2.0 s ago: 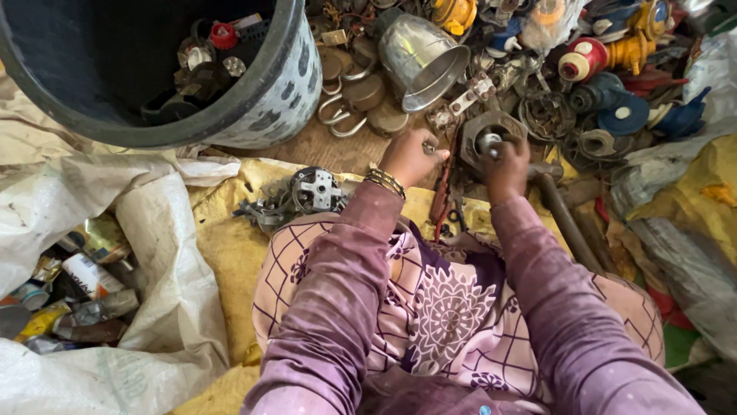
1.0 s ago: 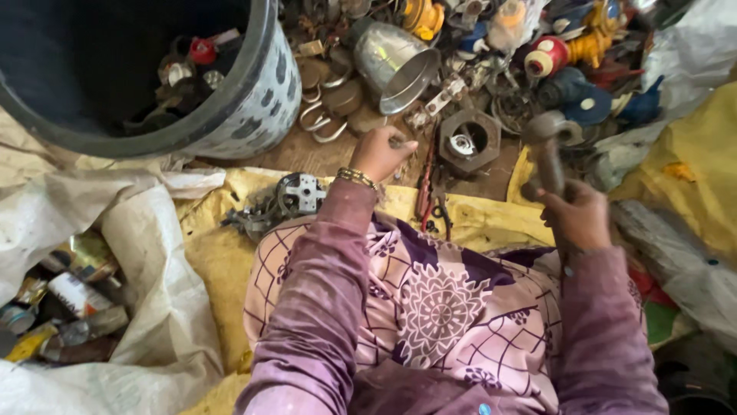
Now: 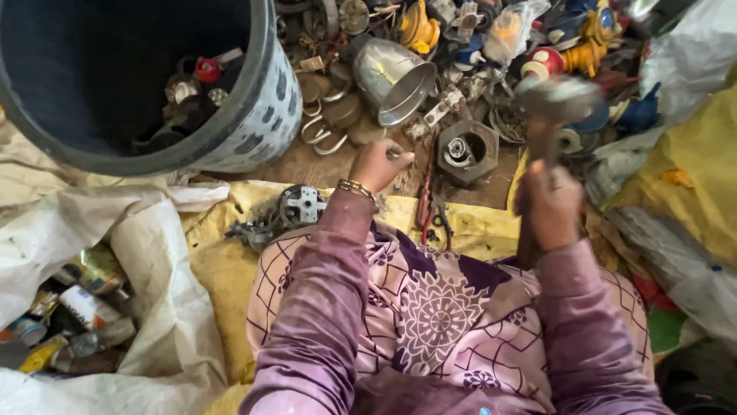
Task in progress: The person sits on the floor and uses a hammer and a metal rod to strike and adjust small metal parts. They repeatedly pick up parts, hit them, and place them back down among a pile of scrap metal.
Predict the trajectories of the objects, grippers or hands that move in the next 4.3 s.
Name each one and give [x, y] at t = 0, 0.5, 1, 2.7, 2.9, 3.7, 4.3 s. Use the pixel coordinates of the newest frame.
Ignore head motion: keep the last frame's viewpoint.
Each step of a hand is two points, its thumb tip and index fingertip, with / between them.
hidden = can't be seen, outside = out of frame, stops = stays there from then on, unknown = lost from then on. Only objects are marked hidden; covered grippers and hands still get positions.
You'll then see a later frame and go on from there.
hammer: [542, 150] [559, 157] [529, 212] stops
small round silver metal part: [457, 150] [457, 150] [457, 150] [529, 179] hidden hidden hidden
short metal punch rod: [394, 154] [394, 155] [377, 141] [359, 148] [360, 148] [366, 162] [398, 177]
left hand: [413, 155]/[401, 153] [411, 158]/[398, 156] [396, 135]/[386, 137] [379, 148]/[372, 149] [379, 147]/[372, 148] [385, 162]/[378, 159] [418, 177]/[408, 173]
right hand: [536, 163]/[528, 183] [550, 170]/[561, 183] [462, 170]/[463, 152] [530, 189]/[532, 182] outside/[726, 56] [513, 168]/[513, 166] [482, 71]/[490, 61]

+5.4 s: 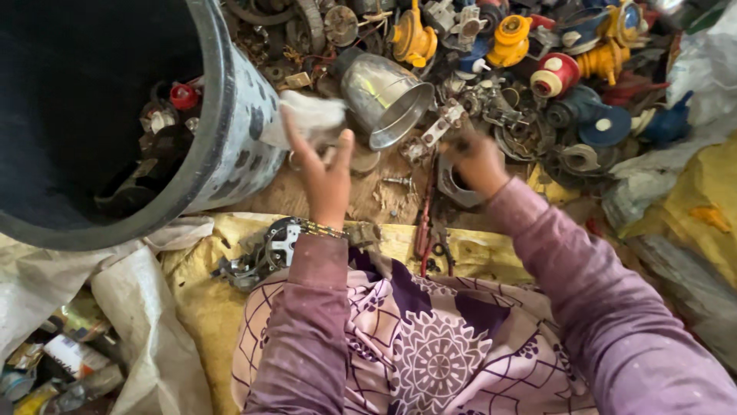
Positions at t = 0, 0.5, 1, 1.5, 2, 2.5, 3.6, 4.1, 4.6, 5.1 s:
small clear plastic bag: [305, 118] [293, 183] [180, 238] stops
metal motor bracket with long bolts: [502, 113] [520, 101] [490, 172] [427, 215] [328, 171] [340, 164] [411, 206] [425, 210] [427, 217] [428, 215]
long red screwdriver: [423, 231] [423, 231] [423, 231] [423, 231] [423, 231] [429, 207] [473, 310] [477, 313] [475, 314] [469, 324]
left hand: [356, 137]/[297, 114] [355, 149]/[297, 135] [433, 170]/[417, 135] [393, 163]/[444, 175] [282, 138]/[328, 124] [283, 145]/[335, 125] [396, 161]/[433, 160] [412, 162]/[443, 172] [422, 169]/[452, 179] [405, 168]/[450, 176]
right hand: [439, 145]/[446, 134] [509, 89]/[517, 77] [519, 166]/[514, 151] [526, 210]/[514, 202] [475, 207]/[483, 197] [407, 215]/[426, 192] [505, 325]/[475, 315] [511, 316]/[473, 319] [510, 316]/[473, 322] [504, 321]/[480, 336]

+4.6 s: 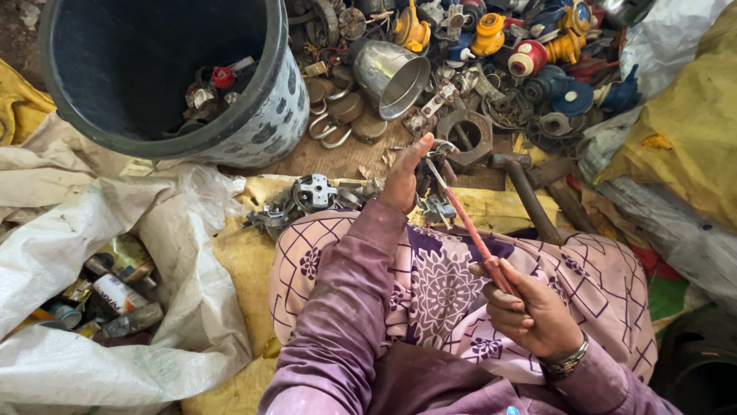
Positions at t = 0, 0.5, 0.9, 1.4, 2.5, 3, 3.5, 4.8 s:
metal motor bracket with long bolts: [430, 179] [430, 173] [434, 173] [435, 174] [443, 183] [447, 186] [450, 188] [462, 194]
long red screwdriver: [477, 239] [472, 239] [485, 235] [495, 229] [489, 229] [488, 226] [493, 230] [498, 227]
left hand: [423, 138]/[449, 149] [408, 135]/[447, 144] [410, 137]/[448, 143] [421, 140]/[446, 143] [437, 150]/[448, 150] [446, 155]/[453, 153] [452, 159]/[458, 156] [466, 166]/[469, 165]
right hand: [508, 263]/[475, 271] [503, 265]/[483, 273] [525, 260]/[488, 269] [516, 258]/[521, 231] [499, 254]/[500, 245] [497, 239]/[494, 240] [496, 232]/[488, 239] [480, 228]/[489, 224]

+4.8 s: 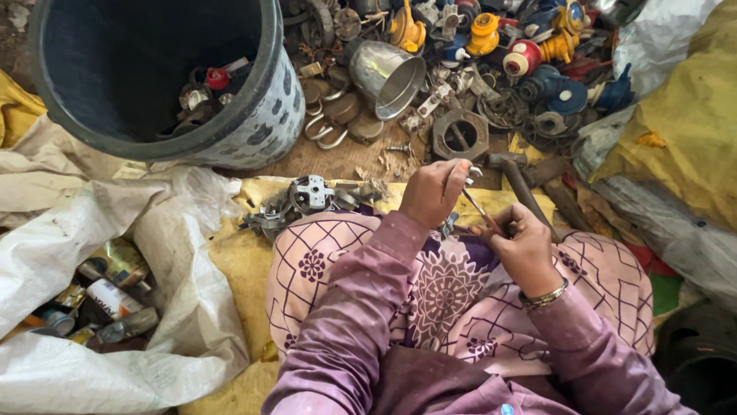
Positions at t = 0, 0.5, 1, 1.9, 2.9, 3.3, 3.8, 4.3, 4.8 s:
metal motor bracket with long bolts: [458, 194] [460, 193] [430, 168] [423, 167] [429, 177] stops
long red screwdriver: [495, 226] [512, 228] [488, 277] [503, 208] [479, 220] [485, 217] [501, 214] [497, 210] [499, 217]
left hand: [462, 165]/[465, 164] [462, 164]/[467, 169] [401, 129]/[429, 135] [394, 123]/[408, 135] [424, 136]/[438, 150] [429, 139]/[442, 159] [428, 143]/[439, 153] stops
right hand: [477, 227]/[486, 223] [484, 216]/[496, 216] [497, 222]/[482, 229] [503, 229]/[493, 215] [504, 253]/[488, 229] [510, 252]/[498, 227] [565, 222]/[535, 218] [549, 229]/[533, 222] [555, 235]/[531, 228]

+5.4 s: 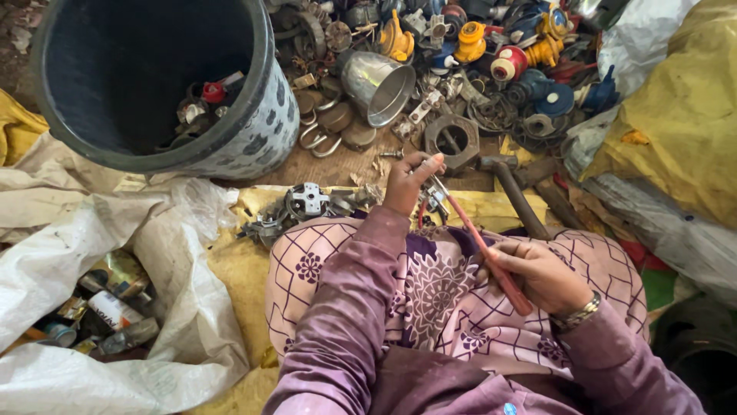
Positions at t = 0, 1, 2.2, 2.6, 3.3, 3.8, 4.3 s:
metal motor bracket with long bolts: [433, 193] [450, 200] [448, 198] [461, 204] [450, 191] [470, 189] [470, 195]
long red screwdriver: [480, 243] [484, 233] [519, 240] [494, 215] [496, 221] [508, 233] hidden
left hand: [436, 159]/[440, 166] [441, 168]/[455, 182] [430, 160]/[458, 182] [447, 167]/[471, 178] [420, 157]/[463, 169] [436, 160]/[454, 139] [455, 172]/[469, 194]
right hand: [495, 251]/[486, 257] [475, 239]/[479, 243] [485, 219]/[490, 222] [471, 190]/[469, 197] [484, 192]/[480, 194] [491, 203]/[491, 210] [487, 204]/[501, 174]

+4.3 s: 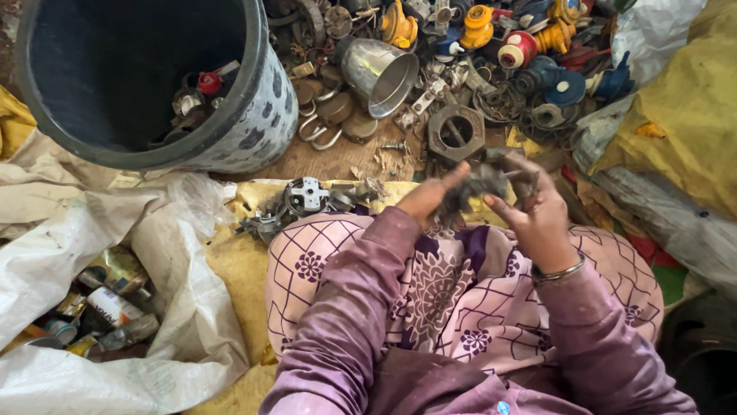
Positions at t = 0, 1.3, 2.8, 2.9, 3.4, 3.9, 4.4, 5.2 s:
metal motor bracket with long bolts: [474, 188] [412, 162] [436, 195] [434, 194] [435, 190] [441, 173] [440, 169] [436, 167]
long red screwdriver: hidden [474, 243] [486, 240] [487, 240] [489, 229] [516, 210] [522, 210] [514, 213]
left hand: [460, 163]/[474, 187] [403, 133]/[410, 156] [430, 163]/[426, 193] [431, 163]/[425, 194] [427, 159]/[423, 191] [428, 148]/[430, 167] [425, 143]/[428, 160] [418, 143]/[426, 147]
right hand: [492, 198]/[507, 166] [509, 300]/[488, 246] [508, 264]/[490, 244] [511, 261]/[493, 242] [505, 258]/[495, 225] [566, 221]/[550, 212] [558, 229]/[559, 205] [566, 225]/[532, 220]

